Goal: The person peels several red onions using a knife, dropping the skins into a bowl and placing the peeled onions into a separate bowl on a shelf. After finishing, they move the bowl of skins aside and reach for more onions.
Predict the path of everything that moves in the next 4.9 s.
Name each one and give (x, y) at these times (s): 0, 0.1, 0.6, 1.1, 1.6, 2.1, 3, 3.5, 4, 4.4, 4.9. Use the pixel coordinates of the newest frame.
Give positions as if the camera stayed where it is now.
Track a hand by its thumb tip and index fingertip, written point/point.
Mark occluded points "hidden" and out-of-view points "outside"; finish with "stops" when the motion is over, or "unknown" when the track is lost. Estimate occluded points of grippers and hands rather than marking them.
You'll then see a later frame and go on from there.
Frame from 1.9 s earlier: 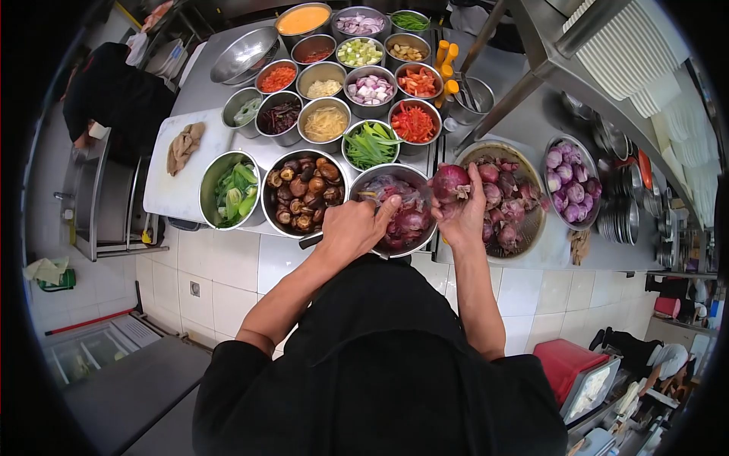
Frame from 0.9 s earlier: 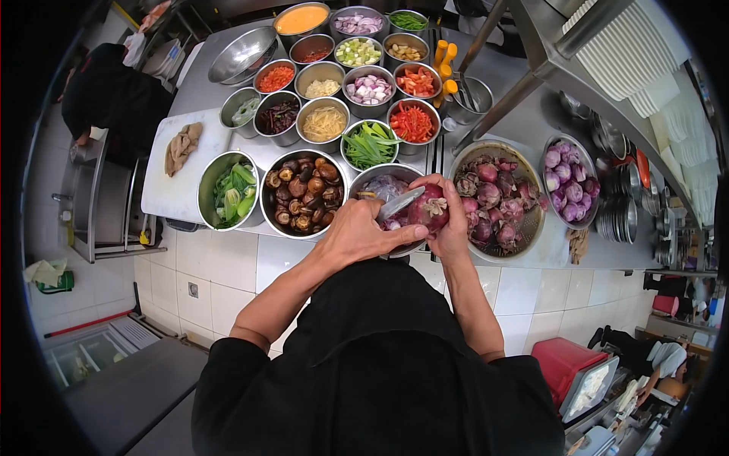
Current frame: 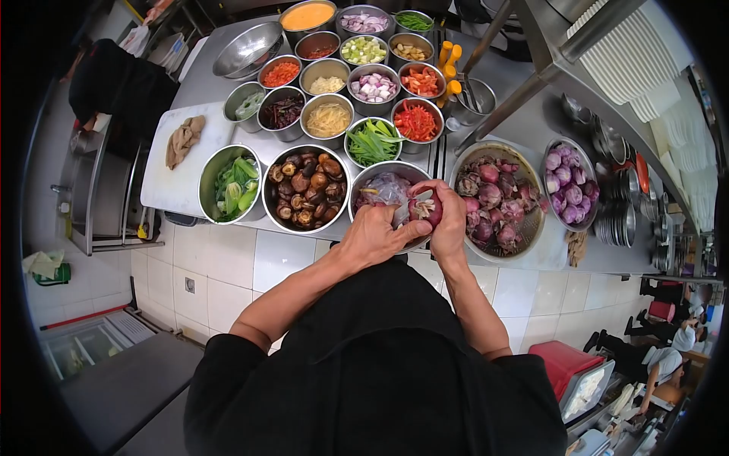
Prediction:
small paring knife: (398, 218) (397, 220) (394, 214) (390, 197) (396, 198) (390, 190) (386, 197) (396, 200) (403, 209) (404, 204) (404, 191)
large red onion: (425, 209) (422, 211) (419, 214) (421, 201) (421, 201) (416, 192) (451, 188) (446, 189) (440, 186) (430, 188) (427, 188)
left hand: (429, 229)/(403, 221) (430, 233)/(399, 225) (418, 215)/(401, 224) (415, 194)/(390, 208) (414, 202)/(383, 222) (411, 190)/(404, 192) (404, 199)/(374, 204) (418, 202)/(389, 209) (425, 214)/(405, 227) (434, 205)/(416, 221) (416, 188)/(418, 216)
right hand: (445, 184)/(415, 193) (434, 189)/(414, 199) (430, 189)/(407, 192) (435, 177)/(420, 181) (434, 172)/(406, 180) (430, 169)/(418, 180) (473, 183)/(445, 163) (459, 168)/(439, 172) (460, 167)/(435, 162) (466, 172)/(429, 165) (463, 173)/(428, 166)

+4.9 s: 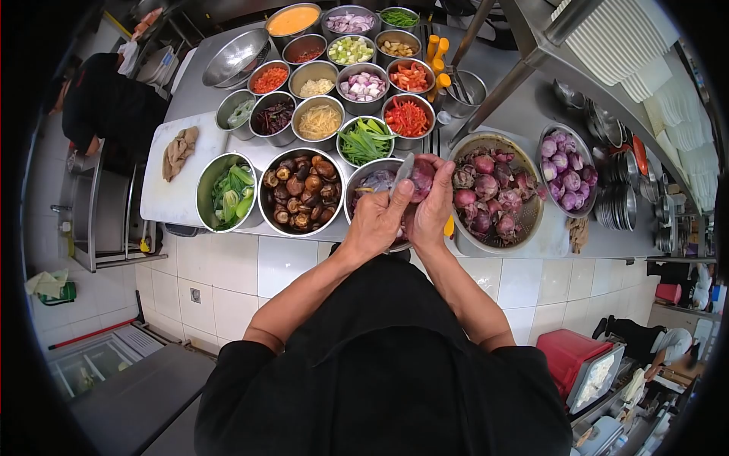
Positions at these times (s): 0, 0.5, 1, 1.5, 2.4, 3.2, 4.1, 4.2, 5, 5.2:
small paring knife: (396, 187) (403, 185) (376, 193) (386, 198) (394, 193) (407, 214) (387, 189) (391, 188) (379, 193) (375, 193)
left hand: (408, 184)/(412, 211) (413, 186)/(405, 218) (391, 195)/(372, 206) (417, 207)/(397, 207) (419, 190)/(402, 209) (430, 214)/(407, 228) (406, 184)/(389, 210) (409, 185)/(391, 213) (390, 191)/(370, 205) (389, 194)/(368, 203)
right hand: (455, 165)/(419, 161) (435, 166)/(441, 163) (467, 159)/(435, 159) (444, 167)/(415, 167) (434, 162)/(406, 168) (452, 152)/(431, 162) (438, 164)/(422, 170) (436, 165)/(423, 169) (446, 162)/(427, 170) (445, 162)/(424, 168)

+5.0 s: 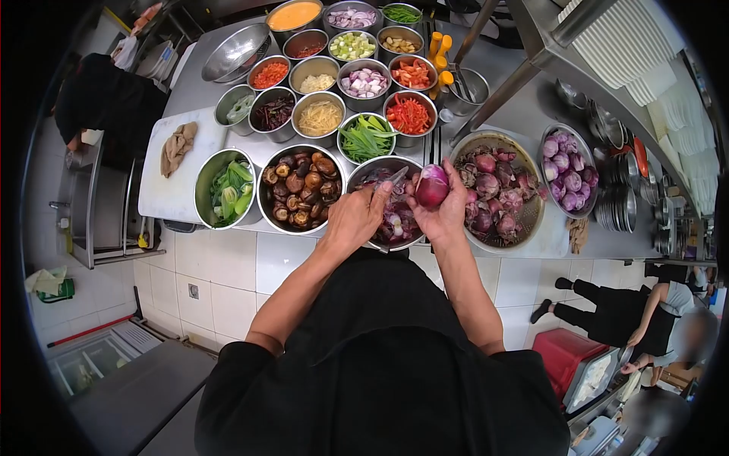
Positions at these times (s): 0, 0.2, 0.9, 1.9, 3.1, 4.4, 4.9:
small paring knife: (380, 192) (376, 191) (393, 197) (396, 198) (404, 223) (379, 191) (394, 200)
left hand: (391, 189)/(371, 203) (391, 193)/(369, 201) (424, 211)/(389, 207) (417, 197)/(397, 217) (424, 227)/(405, 233) (400, 200)/(377, 202) (421, 218)/(389, 208)
right hand: (448, 161)/(429, 169) (447, 161)/(426, 166) (436, 161)/(413, 175) (433, 161)/(413, 173) (459, 152)/(440, 160) (443, 161)/(425, 169) (434, 163)/(421, 171)

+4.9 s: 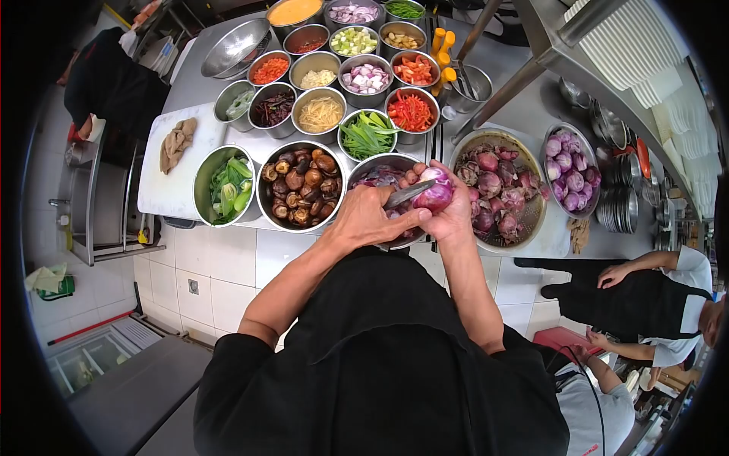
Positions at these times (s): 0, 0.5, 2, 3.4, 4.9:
small paring knife: (395, 199) (401, 201) (378, 188) (394, 190) (384, 190)
large red onion: (433, 189) (424, 192) (431, 180) (423, 178) (431, 178)
left hand: (423, 218)/(390, 207) (424, 206)/(393, 214) (390, 194)/(377, 197) (423, 197)/(394, 205) (401, 191)/(382, 202)
right hand: (436, 162)/(423, 170) (425, 164)/(413, 171) (456, 163)/(435, 164) (441, 156)/(413, 158) (457, 157)/(443, 162)

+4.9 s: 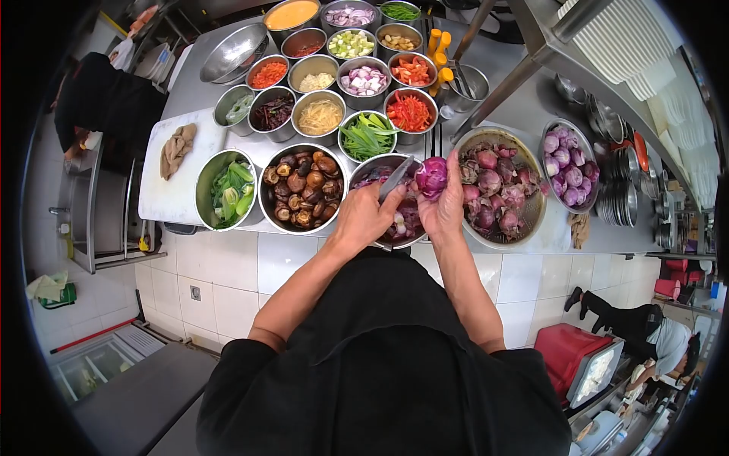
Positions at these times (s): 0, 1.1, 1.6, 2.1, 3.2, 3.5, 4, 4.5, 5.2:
small paring knife: (386, 189) (403, 202) (382, 193) (380, 193) (400, 199) (408, 203) (380, 196) (378, 189) (398, 188)
large red onion: (432, 177) (416, 173) (435, 178) (434, 186) (428, 187) (422, 179) (441, 177) stops
left hand: (402, 190)/(384, 201) (420, 204)/(413, 211) (398, 193)/(375, 205) (395, 189)/(372, 205) (429, 199)/(402, 220) (431, 203)/(406, 225) (398, 197)/(369, 210) (396, 193)/(373, 201) (425, 201)/(396, 204)
right hand: (457, 155)/(443, 160) (438, 153)/(426, 158) (459, 159)/(444, 159) (454, 161)/(440, 166) (441, 166)/(432, 168) (446, 155)/(429, 163) (456, 155)/(438, 161) (456, 160)/(429, 159) (464, 158)/(427, 168)

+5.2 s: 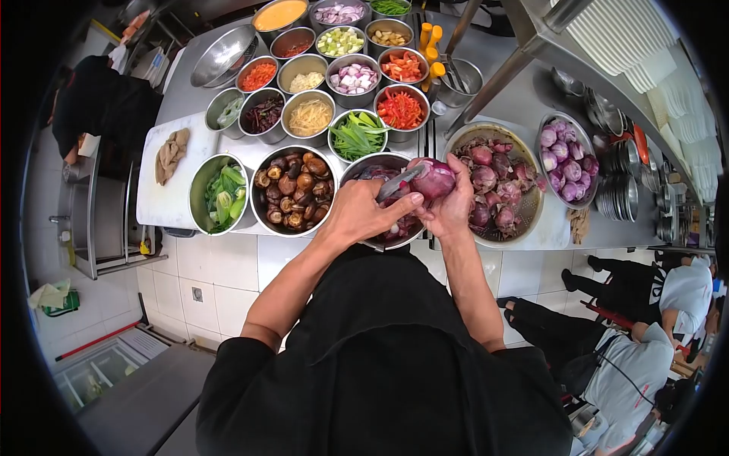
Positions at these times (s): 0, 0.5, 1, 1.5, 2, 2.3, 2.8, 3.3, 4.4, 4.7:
small paring knife: (387, 189) (374, 189) (371, 190) (386, 202) (389, 202) (388, 202) (398, 209) (384, 205) stops
large red onion: (433, 180) (436, 180) (431, 185) (426, 193) (420, 196) (419, 195) (414, 188) (432, 175) (422, 191) (420, 192)
left hand: (414, 202)/(385, 205) (392, 187)/(363, 204) (392, 188)/(371, 207) (414, 215)/(387, 221) (411, 204)/(386, 227) (408, 201)/(391, 225) (418, 212)/(401, 227) (401, 204)/(382, 222) (416, 211)/(393, 219) (415, 210)/(393, 221)
right hand: (454, 156)/(415, 168) (455, 157)/(417, 167) (448, 161)/(413, 170) (441, 167)/(409, 178) (431, 170)/(403, 179) (431, 168)/(401, 173) (431, 165)/(412, 169) (462, 162)/(428, 164) (440, 172)/(415, 167) (441, 172)/(409, 170)

